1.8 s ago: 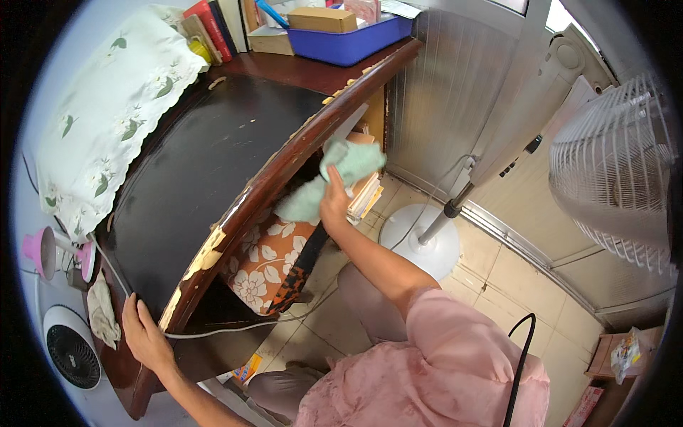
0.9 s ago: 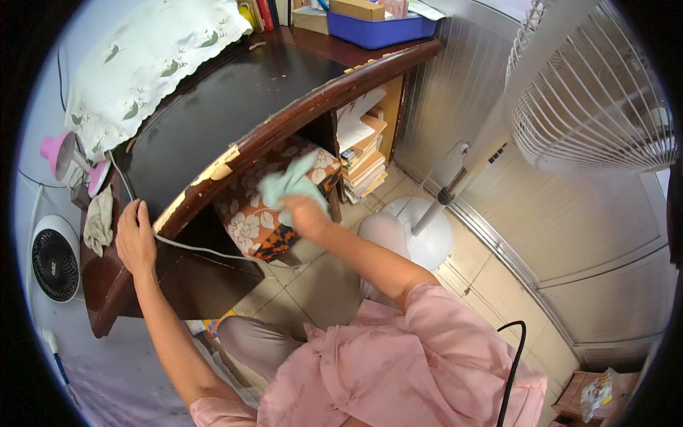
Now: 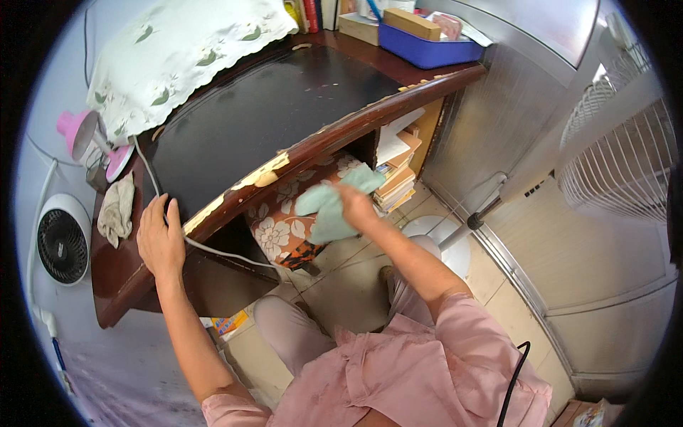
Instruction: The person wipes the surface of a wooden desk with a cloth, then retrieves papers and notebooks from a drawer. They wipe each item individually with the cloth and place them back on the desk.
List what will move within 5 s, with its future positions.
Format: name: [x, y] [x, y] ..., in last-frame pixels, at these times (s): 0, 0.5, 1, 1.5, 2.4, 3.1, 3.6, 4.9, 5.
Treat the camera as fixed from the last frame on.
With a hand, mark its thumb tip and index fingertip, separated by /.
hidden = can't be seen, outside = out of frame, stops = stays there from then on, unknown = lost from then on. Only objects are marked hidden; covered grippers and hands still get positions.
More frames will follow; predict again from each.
mint green cloth: [337, 203] [291, 220] [284, 218] [315, 197] [348, 151] [445, 105] [335, 78] [333, 79] [294, 93]
right hand: [345, 197]/[334, 185] [304, 225]/[287, 219] [305, 241]/[290, 235] [322, 228]/[310, 223] [335, 170]/[338, 163] [451, 89]/[452, 71] [324, 90]/[335, 87] [310, 93]/[326, 77] [275, 116]/[290, 96]

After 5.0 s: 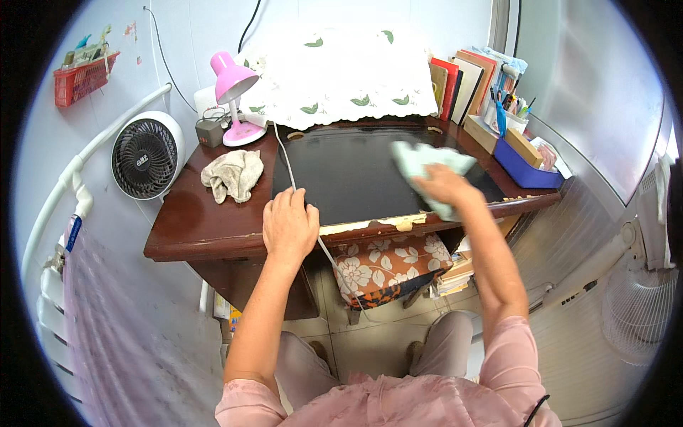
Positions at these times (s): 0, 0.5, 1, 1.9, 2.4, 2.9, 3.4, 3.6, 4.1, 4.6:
mint green cloth: [430, 171] [474, 178] [349, 159] [283, 173] [253, 195] [257, 164] [168, 218] [242, 222] [201, 237] [197, 274]
crumpled beige rag: [232, 175] [232, 175] [232, 175] [313, 144] [321, 158] stops
left hand: [308, 206]/[298, 191] [308, 202]/[299, 190] [301, 220]/[289, 197] [283, 187]/[290, 177] [265, 202]/[259, 191] [283, 172]/[275, 160] [186, 218]/[177, 209] [256, 237]/[250, 216] [221, 253]/[196, 245] [207, 260]/[198, 266]
right hand: [412, 182]/[423, 171] [462, 181]/[469, 177] [356, 177]/[348, 165] [416, 192]/[415, 188] [419, 193]/[419, 187] [416, 190]/[416, 186] [416, 190]/[416, 186] [418, 189]/[418, 185] stops

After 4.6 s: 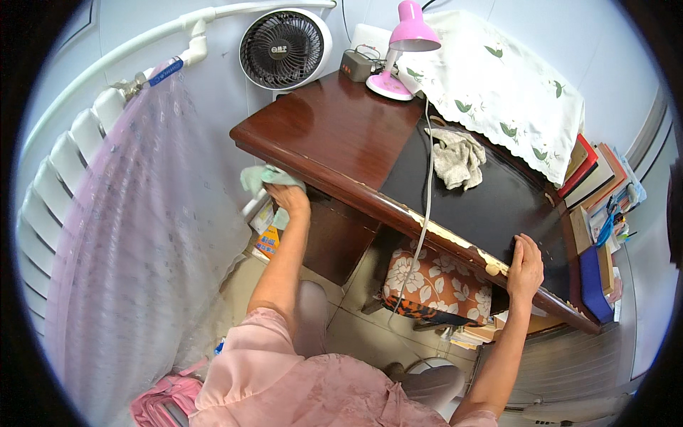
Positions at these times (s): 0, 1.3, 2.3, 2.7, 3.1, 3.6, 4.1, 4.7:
mint green cloth: [269, 181] [276, 212] [343, 286] [316, 228] [283, 219] [335, 139] [375, 145] [387, 143]
left hand: [288, 176]/[275, 175] [281, 211]/[278, 210] [324, 268]/[332, 268] [322, 220]/[328, 212] [313, 218]/[308, 211] [356, 167]/[350, 145] [381, 168]/[385, 147] [388, 133]/[387, 134]

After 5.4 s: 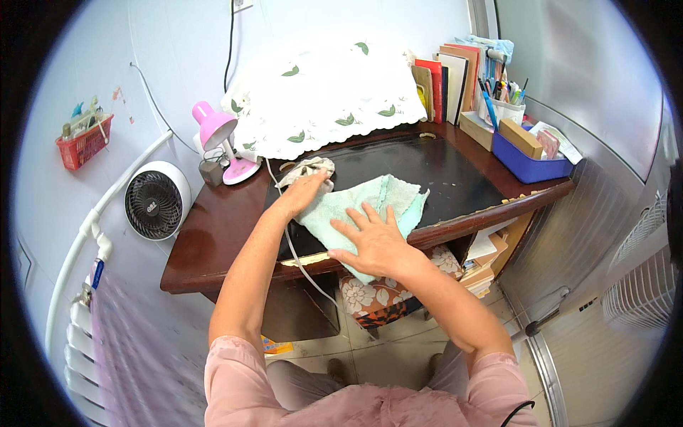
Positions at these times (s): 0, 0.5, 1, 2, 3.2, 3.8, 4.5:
mint green cloth: [363, 217] [418, 180] [482, 178] [367, 225] [344, 214] [355, 181] [371, 217]
crumpled beige rag: [308, 172] [268, 185] [266, 196] stops
left hand: [319, 170]/[323, 179] [287, 194]/[272, 207] [341, 228]/[329, 209] [324, 215]/[310, 192] [303, 210]/[294, 200] [317, 216]/[306, 203] [320, 217]/[310, 207]
right hand: [337, 243]/[341, 210] [384, 194]/[397, 180] [467, 186]/[464, 168] [354, 250]/[353, 238] [332, 231]/[330, 217] [354, 203]/[350, 189] [378, 235]/[373, 219]

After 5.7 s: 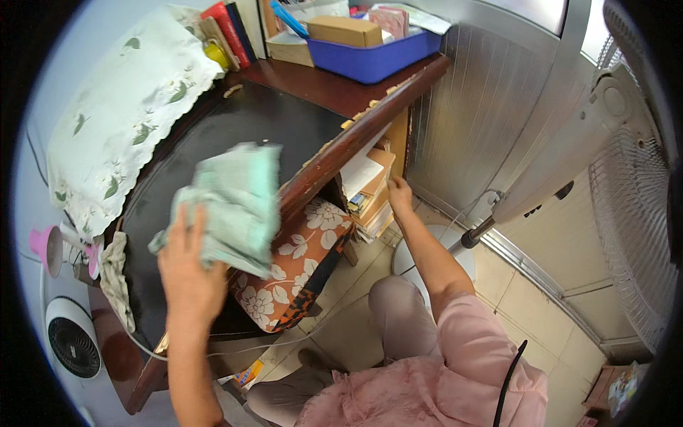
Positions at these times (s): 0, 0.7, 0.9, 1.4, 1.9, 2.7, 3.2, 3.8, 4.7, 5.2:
mint green cloth: [227, 208] [183, 229] [211, 237] [193, 238] [194, 233] [223, 232] [113, 313] stops
white printed plastic bag: [363, 163] [358, 178] [357, 176] [363, 169] [398, 146] [387, 267] hidden hidden [255, 222] [234, 253]
white loose-leaf paper pad: hidden hidden hidden hidden [362, 187] [362, 187] [362, 187] [362, 187] [368, 177] [369, 174]
left hand: [220, 258]/[207, 205] [194, 276]/[164, 240] [204, 279]/[179, 243] [195, 287]/[165, 248] [194, 276]/[167, 242] [154, 277]/[141, 254] [128, 353]/[145, 318] [58, 328]/[55, 286] [145, 293]/[143, 273] [127, 276]/[124, 270]
right hand: [391, 180]/[396, 174] [364, 134]/[360, 129] [366, 140]/[362, 137] [365, 126]/[358, 120] [421, 133]/[408, 132] outside unknown

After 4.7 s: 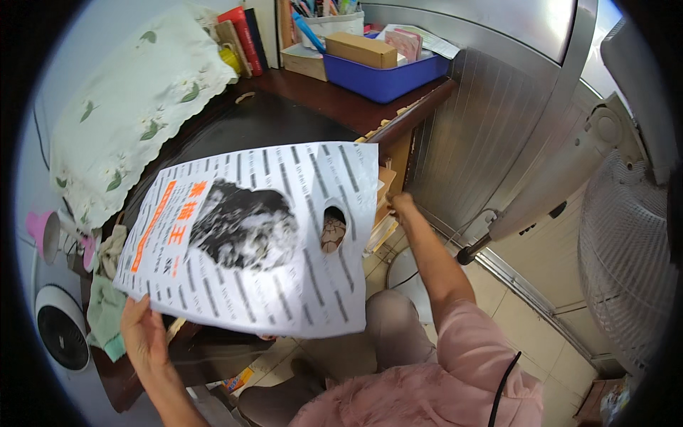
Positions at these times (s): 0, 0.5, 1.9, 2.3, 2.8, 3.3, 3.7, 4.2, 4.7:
white printed plastic bag: [251, 235] [226, 268] [234, 239] [252, 249] stops
white loose-leaf paper pad: [356, 194] [356, 192] [276, 51] [203, 228] [189, 231] stops
brown kraft notebook: [385, 179] [385, 179] [385, 179] [385, 179] [385, 179] [357, 184] [382, 168] [438, 194] [225, 54]
left hand: [140, 302]/[138, 282] [120, 285]/[116, 279] [127, 268]/[124, 256] [170, 273]/[143, 246] [283, 302]/[264, 251] [264, 306]/[252, 257] [264, 302]/[252, 255] [280, 290]/[258, 247] [259, 285]/[242, 254]
right hand: [381, 190]/[379, 195] [365, 195]/[376, 194] [293, 154]/[250, 128] [244, 255]/[213, 258] [376, 194]/[379, 192] [356, 183]/[357, 190] [381, 173]/[383, 173] [428, 249]/[437, 228] [317, 180]/[315, 148]

